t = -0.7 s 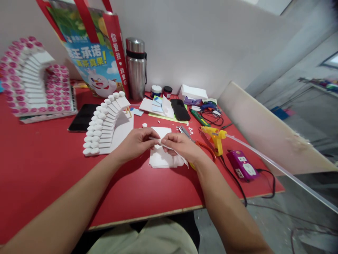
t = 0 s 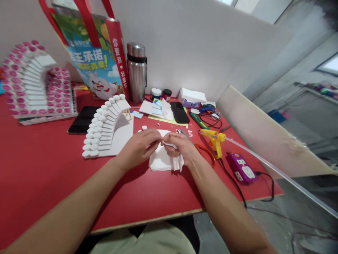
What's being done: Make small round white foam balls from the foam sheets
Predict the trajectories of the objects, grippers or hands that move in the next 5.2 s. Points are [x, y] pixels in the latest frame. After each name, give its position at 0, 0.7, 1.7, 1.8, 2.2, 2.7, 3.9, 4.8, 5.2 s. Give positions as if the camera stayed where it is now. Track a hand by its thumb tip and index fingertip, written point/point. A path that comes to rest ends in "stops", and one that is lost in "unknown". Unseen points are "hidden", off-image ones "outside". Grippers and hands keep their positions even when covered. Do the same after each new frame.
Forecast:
thin white foam sheet piece: [174, 154] [161, 146] [161, 141] [161, 141] [168, 159] [168, 159] [167, 160] [167, 152] [170, 154]
left hand: [159, 142]/[164, 142] [160, 146]/[152, 153] [157, 139]/[154, 146] [158, 139]/[156, 147] [157, 139]/[155, 146] [156, 147]/[156, 143] [161, 136]/[164, 142] stops
right hand: [163, 139]/[164, 143] [160, 147]/[160, 149] [159, 141]/[160, 142] [160, 140]/[162, 143] [158, 138]/[161, 143] [160, 137]/[163, 142] [163, 131]/[163, 140] [161, 136]/[166, 138] [161, 135]/[165, 137]

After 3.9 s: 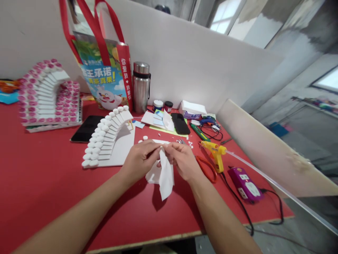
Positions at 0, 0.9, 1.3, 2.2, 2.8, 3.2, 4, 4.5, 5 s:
thin white foam sheet piece: [166, 174] [166, 165] [169, 167] [166, 169] [169, 163] [177, 163] [167, 152] [167, 158] [168, 150]
left hand: [160, 148]/[163, 154] [161, 148]/[163, 153] [160, 148]/[163, 153] [156, 150]/[162, 148] [159, 147]/[162, 148] [158, 147]/[162, 149] [158, 145]/[163, 147] [158, 144]/[163, 146] [160, 150]/[168, 145]
right hand: [163, 143]/[163, 152] [161, 148]/[165, 150] [161, 147]/[164, 149] [160, 148]/[161, 151] [170, 140]/[167, 144] [166, 142]/[160, 150] [160, 148]/[162, 153] [162, 146]/[164, 150] [164, 146]/[162, 149]

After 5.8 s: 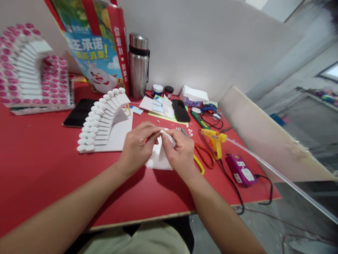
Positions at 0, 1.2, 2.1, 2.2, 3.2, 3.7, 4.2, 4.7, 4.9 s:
thin white foam sheet piece: [167, 138] [166, 137] [168, 148] [170, 146] [164, 133] stops
left hand: [159, 133]/[167, 133] [159, 135]/[167, 128] [162, 134]/[162, 132] [160, 133]/[160, 132] [160, 133]/[161, 131] [161, 134]/[164, 134] stops
right hand: [162, 134]/[160, 137] [162, 138]/[159, 139] [172, 121]/[157, 133] [170, 121]/[156, 132] [163, 135]/[162, 141] stops

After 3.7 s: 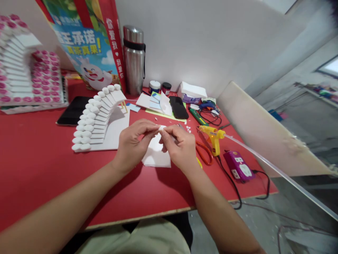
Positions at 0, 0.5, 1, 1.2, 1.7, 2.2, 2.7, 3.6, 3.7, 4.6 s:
thin white foam sheet piece: [162, 129] [163, 132] [161, 129] [162, 130] [168, 139] [165, 132] [166, 132] [166, 133] [166, 132] [163, 129]
left hand: [158, 131]/[161, 131] [161, 132]/[160, 130] [159, 132]/[162, 131] [159, 131]/[161, 131] [159, 130]/[156, 130] [157, 130]/[154, 128] [160, 131]/[161, 129] [158, 131]/[162, 132] [158, 130]/[161, 131] [159, 128]/[160, 127]
right hand: [161, 131]/[161, 138] [159, 131]/[161, 136] [160, 131]/[161, 136] [161, 131]/[162, 135] [169, 119]/[158, 129] [158, 133]/[162, 134] [161, 131]/[160, 137] [162, 132]/[159, 136] [160, 131]/[160, 136] [160, 129]/[160, 132]

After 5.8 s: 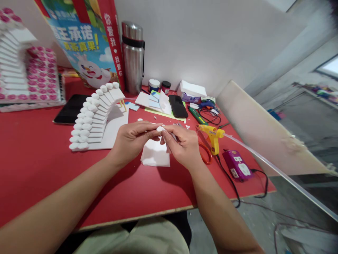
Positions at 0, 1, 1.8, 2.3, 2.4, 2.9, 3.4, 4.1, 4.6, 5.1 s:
left hand: [160, 132]/[164, 128] [159, 131]/[158, 129] [157, 128]/[157, 126] [160, 128]/[158, 126] [159, 129]/[158, 126] [156, 133]/[164, 125] [161, 131]/[163, 127] [159, 126]/[160, 126] [159, 127]/[163, 128] [159, 127]/[160, 127]
right hand: [163, 132]/[157, 133] [161, 134]/[159, 137] [161, 129]/[155, 125] [163, 130]/[158, 135] [162, 132]/[158, 135] [161, 131]/[158, 134] [160, 131]/[157, 132] [167, 121]/[159, 126] [162, 127]/[158, 130] [160, 128]/[160, 133]

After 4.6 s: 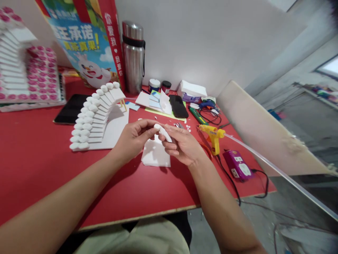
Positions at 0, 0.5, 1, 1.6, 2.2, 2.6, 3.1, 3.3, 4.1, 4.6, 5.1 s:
thin white foam sheet piece: [162, 131] [158, 126] [160, 127] [159, 127] [161, 130] [159, 130] [154, 126] [155, 126] [161, 130] [160, 131] [158, 128]
left hand: [160, 127]/[164, 127] [160, 127]/[160, 127] [161, 129]/[160, 124] [159, 130]/[161, 124] [161, 132]/[163, 131] [161, 133]/[164, 130] [153, 128]/[153, 129] [154, 129]/[155, 127] [161, 131]/[161, 130] [160, 132]/[162, 127] [158, 127]/[159, 130]
right hand: [163, 127]/[159, 129] [160, 128]/[161, 133] [164, 131]/[160, 136] [162, 133]/[157, 133] [163, 132]/[159, 135] [161, 132]/[161, 136] [157, 139]/[156, 128] [159, 134]/[160, 125] [164, 130]/[164, 134] [164, 132]/[163, 136] [177, 126]/[174, 122]

